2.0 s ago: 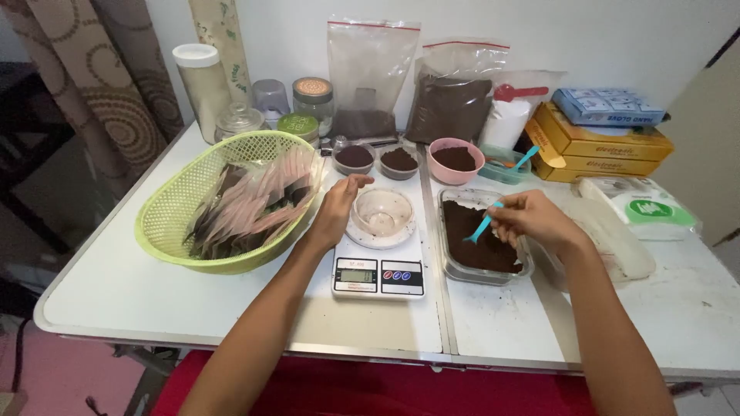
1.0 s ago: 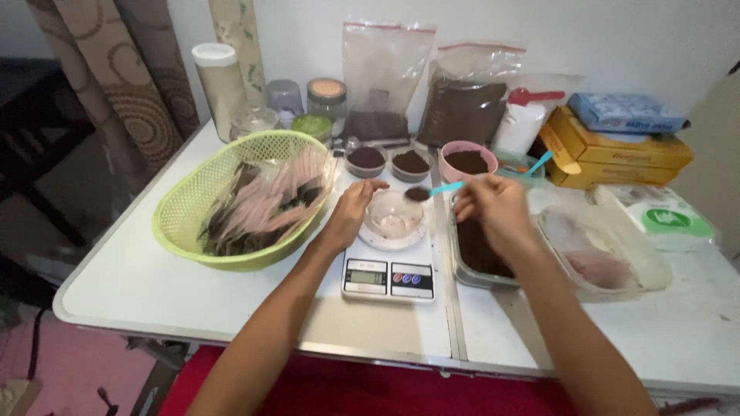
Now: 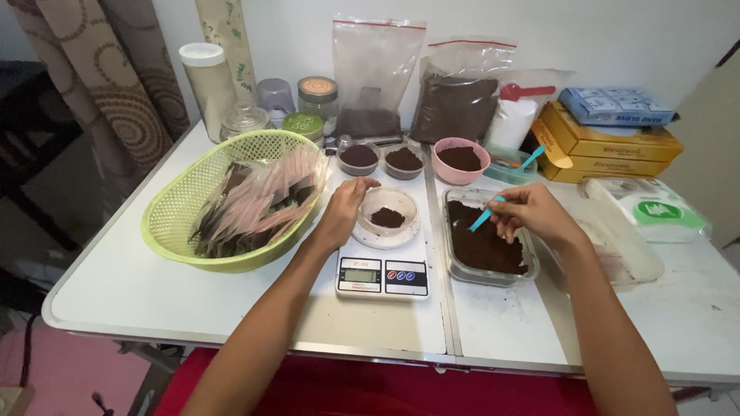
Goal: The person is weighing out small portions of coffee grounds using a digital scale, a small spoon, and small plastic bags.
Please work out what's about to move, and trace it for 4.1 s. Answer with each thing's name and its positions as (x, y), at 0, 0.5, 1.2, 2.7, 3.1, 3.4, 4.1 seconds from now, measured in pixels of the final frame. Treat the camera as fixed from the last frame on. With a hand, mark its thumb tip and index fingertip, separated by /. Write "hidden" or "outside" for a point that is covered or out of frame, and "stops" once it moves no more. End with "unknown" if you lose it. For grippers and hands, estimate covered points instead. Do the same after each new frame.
turquoise plastic spoon: (482, 217) (499, 207) (466, 185) (494, 223) (499, 210) (508, 207) (500, 193)
right hand: (489, 207)/(490, 217) (515, 195)/(514, 200) (490, 175)/(489, 181) (500, 209)/(495, 219) (504, 198)/(502, 207) (520, 192)/(518, 198) (518, 181)/(517, 187)

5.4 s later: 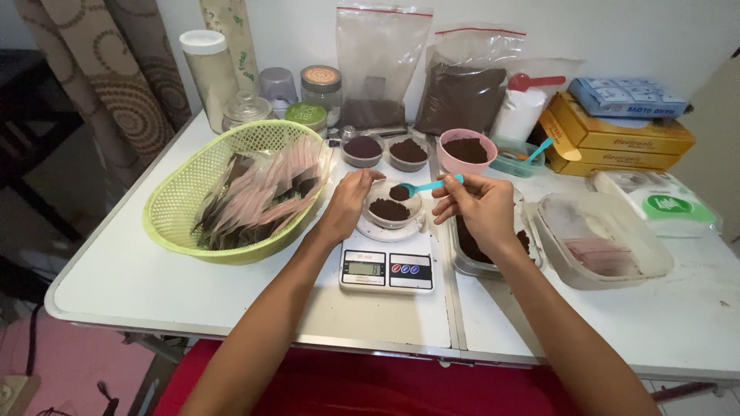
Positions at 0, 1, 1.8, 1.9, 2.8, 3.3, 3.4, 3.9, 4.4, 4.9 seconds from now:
turquoise plastic spoon: (425, 186) (418, 188) (496, 161) (500, 162) (481, 212) (497, 195) (499, 192) (454, 181) (457, 168) (492, 220)
right hand: (448, 177)/(438, 179) (438, 186)/(431, 180) (528, 151)/(517, 153) (532, 150)/(519, 153) (488, 182)/(484, 196) (514, 168)/(506, 181) (516, 165)/(509, 178) (483, 163)/(476, 174) (484, 158)/(472, 159) (498, 189)/(496, 207)

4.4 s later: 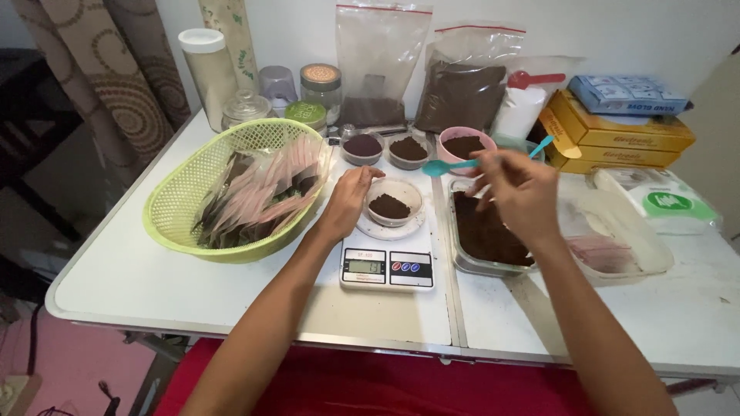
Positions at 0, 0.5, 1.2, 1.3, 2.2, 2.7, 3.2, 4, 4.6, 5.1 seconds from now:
turquoise plastic spoon: (458, 165) (497, 217) (498, 206) (498, 202) (441, 174) (514, 163) (522, 200) (550, 254) (579, 246) (579, 246)
small clear zip bag: hidden hidden hidden hidden hidden hidden hidden hidden (585, 226) (589, 209)
left hand: (362, 165)/(384, 175) (362, 165)/(384, 176) (362, 165)/(383, 175) (363, 165)/(384, 176) (363, 165)/(385, 176) (362, 166)/(384, 177) (367, 170)/(385, 177) (370, 169)/(388, 176) (383, 168)/(390, 150) (401, 191)/(409, 163)
right hand: (484, 155)/(472, 157) (498, 186)/(497, 204) (506, 180)/(502, 194) (506, 177)/(502, 190) (467, 166)/(458, 166) (548, 144)/(537, 151) (534, 180)/(532, 197) (535, 248)/(552, 257) (577, 237)/(610, 239) (624, 230)/(619, 231)

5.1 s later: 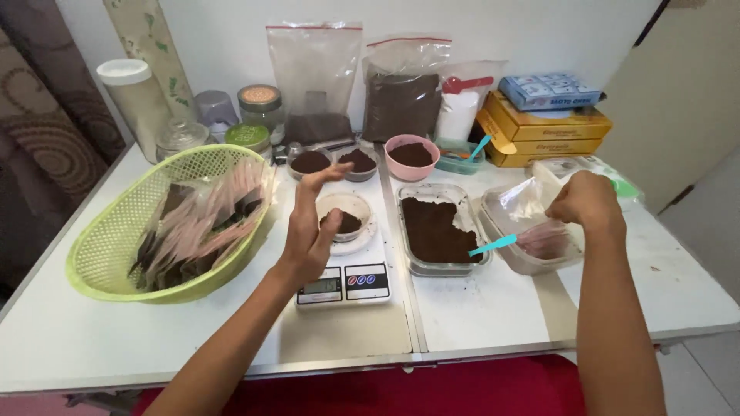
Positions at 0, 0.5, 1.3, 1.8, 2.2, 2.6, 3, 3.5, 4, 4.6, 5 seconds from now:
turquoise plastic spoon: (488, 246) (488, 246) (488, 246) (488, 246) (488, 246) (488, 246) (488, 246) (488, 246) (483, 249) (455, 222) (441, 203)
small clear zip bag: (527, 200) (476, 159) (369, 231) (360, 255) (369, 247) (376, 263) (368, 270) (358, 253) (337, 216) (314, 200) (314, 206)
left hand: (337, 208)/(343, 179) (397, 236)/(395, 208) (380, 232)/(370, 193) (384, 247)/(380, 219) (370, 264)/(397, 216) (376, 284)/(398, 273) (385, 300)/(387, 289) (382, 277)/(385, 261) (363, 219)/(364, 200) (340, 194)/(335, 171) (336, 203)/(324, 170)
right hand: (559, 216)/(556, 218) (494, 173)/(500, 190) (389, 220)/(384, 205) (382, 253)/(375, 239) (388, 247)/(382, 242) (395, 252)/(373, 256) (382, 281)/(365, 273) (419, 208)/(417, 193) (475, 230)/(503, 244) (450, 208)/(458, 226) (453, 204)/(444, 197)

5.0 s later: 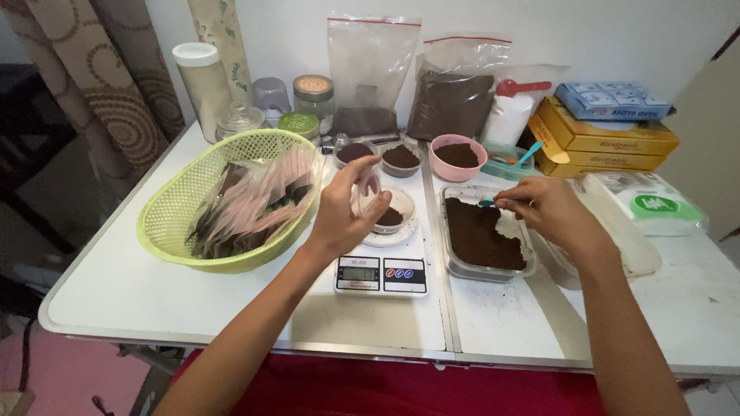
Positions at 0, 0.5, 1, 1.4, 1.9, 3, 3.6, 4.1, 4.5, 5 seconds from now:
turquoise plastic spoon: (495, 203) (510, 214) (508, 219) (493, 235) (489, 242) (528, 240) (509, 211) (509, 206) (514, 193) (446, 187)
small clear zip bag: (365, 194) (358, 204) (351, 202) (351, 201) (351, 202) (352, 204) (353, 203) (353, 202) (352, 197) (368, 206)
left hand: (388, 193)/(379, 160) (378, 207)/(373, 173) (363, 198)/(370, 169) (364, 196)/(368, 175) (361, 194)/(370, 181) (362, 201)/(370, 183) (362, 201)/(370, 183) (364, 200)/(371, 180) (365, 194)/(368, 177) (390, 210)/(381, 178)
right hand: (500, 207)/(492, 199) (508, 205)/(508, 216) (509, 210)/(503, 217) (491, 223)/(491, 235) (491, 235)/(491, 243) (520, 226)/(525, 249) (503, 211)/(501, 213) (507, 204)/(504, 204) (514, 183)/(514, 187) (465, 166)/(455, 182)

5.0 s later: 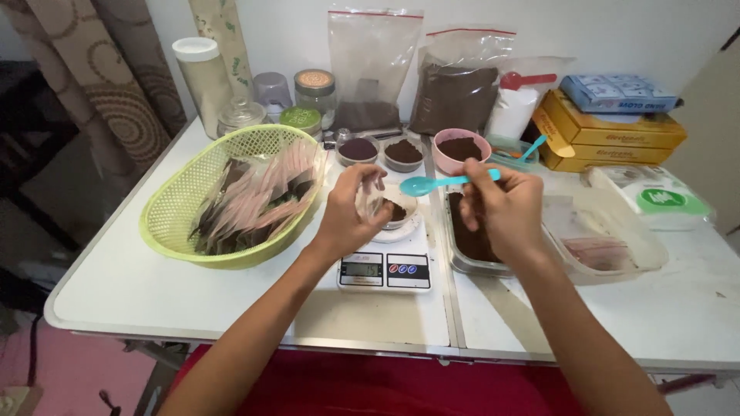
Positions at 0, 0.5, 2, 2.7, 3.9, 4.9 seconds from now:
turquoise plastic spoon: (449, 181) (393, 186) (423, 182) (394, 181) (423, 182) (400, 177)
left hand: (392, 205)/(383, 172) (399, 214)/(387, 181) (374, 196)/(367, 180) (377, 202)/(368, 186) stops
right hand: (468, 160)/(458, 176) (385, 182)/(381, 183) (433, 162)/(428, 176) (407, 160)/(399, 172) (436, 162)/(431, 175) (411, 164)/(404, 171)

